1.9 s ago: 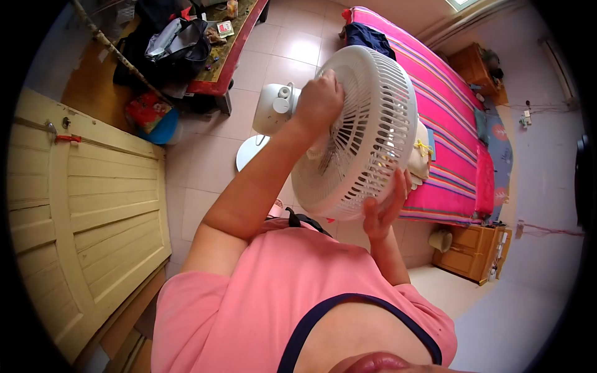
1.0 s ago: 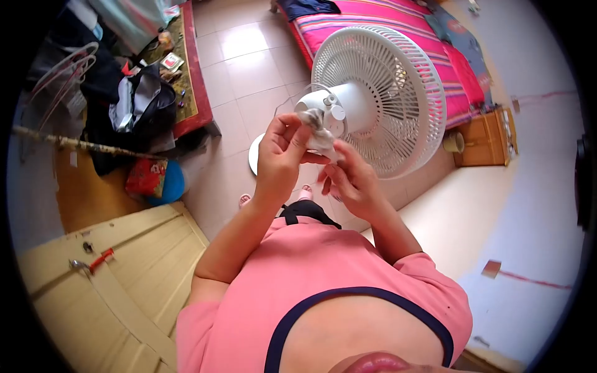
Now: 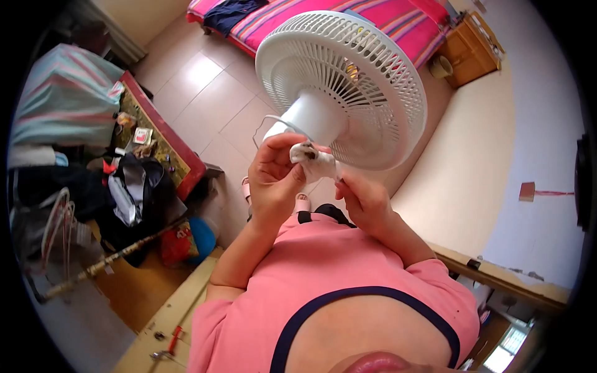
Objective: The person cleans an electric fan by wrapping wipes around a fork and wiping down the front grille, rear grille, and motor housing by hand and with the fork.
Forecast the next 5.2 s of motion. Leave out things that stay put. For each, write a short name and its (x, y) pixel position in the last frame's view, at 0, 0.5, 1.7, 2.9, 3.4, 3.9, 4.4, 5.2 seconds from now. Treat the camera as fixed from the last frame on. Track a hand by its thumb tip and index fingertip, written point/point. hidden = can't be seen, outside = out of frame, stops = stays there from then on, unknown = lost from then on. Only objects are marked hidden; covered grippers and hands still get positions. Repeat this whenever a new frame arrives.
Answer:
crumpled white wipe: (314, 161) (246, 97) (280, 84) (309, 91) (288, 66) (291, 76) (291, 85) (294, 91)
metal fork: hidden hidden (418, 54) (396, 48) (391, 39) (391, 40) (395, 41) (403, 43)
left hand: (309, 165)/(302, 140) (236, 85)/(235, 72) (281, 83)/(283, 77) (301, 91)/(310, 85) (285, 69)/(287, 57) (289, 82)/(289, 71) (284, 87)/(287, 80) (286, 95)/(287, 86)
right hand: (340, 189)/(334, 169) (281, 145)/(280, 106) (399, 34)/(397, 23) (371, 40)/(380, 30) (369, 42)/(375, 27) (361, 32)/(372, 27) stops

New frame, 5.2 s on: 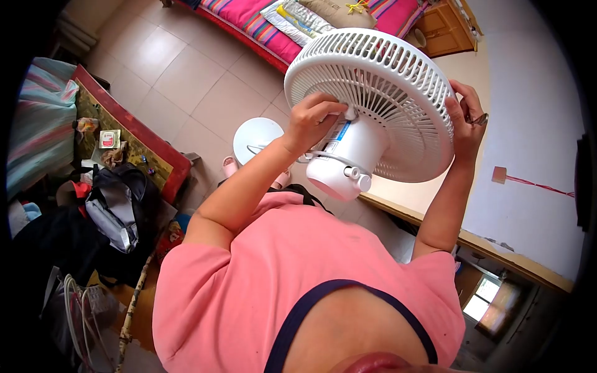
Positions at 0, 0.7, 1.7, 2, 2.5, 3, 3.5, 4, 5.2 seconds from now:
crumpled white wipe: (348, 113) (323, 98) (333, 118) (329, 111) (327, 118) (329, 118) (313, 120) (309, 126) (312, 127)
left hand: (334, 112)/(343, 107) (320, 101)/(322, 94) (325, 121)/(328, 115) (325, 117)/(325, 108) (322, 120)/(322, 112) (325, 122)/(324, 115) (311, 122)/(310, 115) (308, 128)/(306, 124) (316, 133)/(312, 132)

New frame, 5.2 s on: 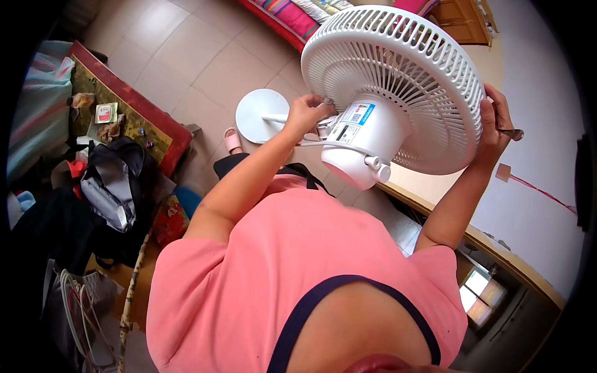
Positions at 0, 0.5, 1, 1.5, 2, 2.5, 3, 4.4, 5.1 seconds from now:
crumpled white wipe: (327, 104) (315, 96) (381, 179) (410, 228) (425, 191) (435, 163) (421, 153) (398, 139) (384, 134)
metal fork: (510, 133) (489, 152) (461, 173) (427, 196) (469, 146) (494, 58) hidden hidden hidden
left hand: (331, 110)/(326, 109) (313, 90)/(313, 79) (383, 169)/(387, 157) (418, 220)/(411, 218) (438, 170)/(449, 170) (452, 141)/(492, 104) (454, 129)/(480, 105) (450, 117)/(480, 96) (448, 116)/(480, 88)
right hand: (485, 98)/(485, 85) (491, 98)/(488, 85) (445, 188)/(433, 176) (419, 228)/(422, 212) (418, 196)/(430, 200) (431, 163)/(440, 170) (417, 152)/(428, 155) (393, 143)/(396, 146) (376, 136)/(380, 139)

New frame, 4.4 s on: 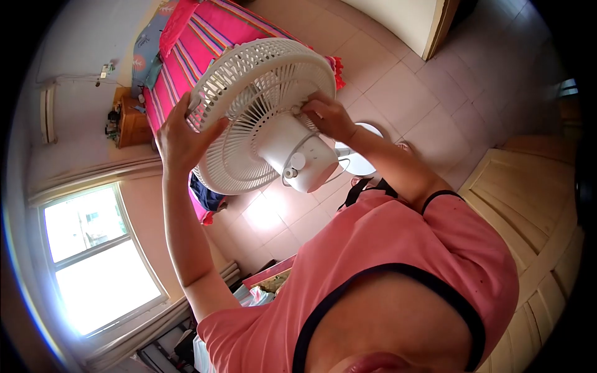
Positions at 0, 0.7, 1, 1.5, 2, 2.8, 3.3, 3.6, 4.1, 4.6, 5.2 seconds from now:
crumpled white wipe: (298, 110) (305, 113) (307, 115) (316, 122) (313, 133) (308, 151) (312, 143) (315, 146) (323, 126) (322, 126) (320, 138)
left hand: (223, 121)/(190, 93) (223, 123)/(186, 95) (223, 123)/(186, 97) (219, 125)/(187, 99) (209, 134)/(182, 102) (211, 137)/(171, 112) (215, 136)/(168, 116) (212, 137)/(170, 114) (212, 136)/(178, 110) stops
right hand: (306, 112)/(307, 111) (309, 121)/(311, 118) (308, 124)/(309, 121) (315, 127)/(314, 125) (316, 134)/(313, 131) (313, 147)/(309, 148) (311, 140)/(300, 142) (322, 143)/(315, 144) (323, 129)/(323, 126) (321, 131)/(323, 128) (317, 140)/(320, 141)

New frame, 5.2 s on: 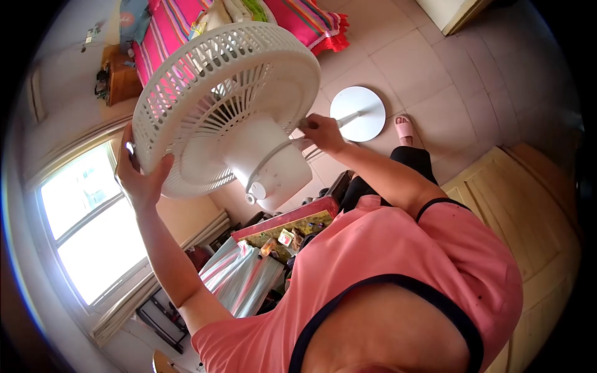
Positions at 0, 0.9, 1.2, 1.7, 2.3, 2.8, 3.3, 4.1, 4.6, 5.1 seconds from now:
crumpled white wipe: (303, 124) (296, 130) (300, 120) (307, 93) (305, 108) (253, 108) (203, 130) (162, 165) (148, 207) (211, 212)
metal fork: (131, 149) (129, 152) (129, 151) (132, 152) hidden hidden (131, 149) (144, 177) (138, 212) (185, 208)
left hand: (167, 154)/(130, 124) (166, 157)/(129, 125) (166, 157)/(128, 125) (167, 159)/(131, 127) (169, 153)/(130, 123) (168, 150)/(125, 122) (168, 165)/(117, 125) (169, 183)/(128, 158) (139, 208)/(132, 193) (211, 212)/(217, 197)
right hand: (300, 127)/(304, 126) (295, 134)/(298, 132) (302, 125)/(303, 118) (308, 99)/(311, 88) (309, 112)/(308, 101) (263, 110)/(247, 108) (218, 121)/(190, 125) (181, 165)/(159, 177) (153, 205)/(140, 207) (209, 216)/(200, 216)

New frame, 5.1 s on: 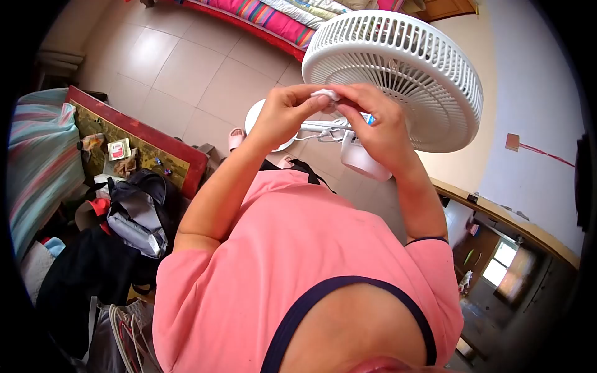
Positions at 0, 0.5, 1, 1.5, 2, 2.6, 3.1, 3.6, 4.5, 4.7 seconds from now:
crumpled white wipe: (326, 97) (379, 137) (468, 236) (461, 246) (462, 260) (477, 241) (476, 256) (479, 254) (476, 246) (478, 244)
metal fork: (439, 142) (436, 209) (430, 240) (445, 268) (435, 281) (469, 263) (474, 257) (478, 253) (476, 249) (478, 247)
left hand: (326, 97)/(331, 93) (371, 134)/(364, 116) (471, 239)/(469, 229) (466, 243)/(462, 242) (462, 260)/(463, 258) (478, 241)/(478, 239) (476, 257)/(476, 256) (480, 254)/(480, 254) (502, 243)/(501, 241) (495, 239)/(493, 236)
right hand: (344, 108)/(335, 89) (409, 177)/(407, 160) (427, 251)/(423, 249) (442, 267)/(443, 263) (433, 277)/(433, 274) (468, 262)/(468, 259) (475, 258)/(476, 258) (477, 255)/(477, 254) (476, 247)/(476, 246) (478, 245)/(478, 244)

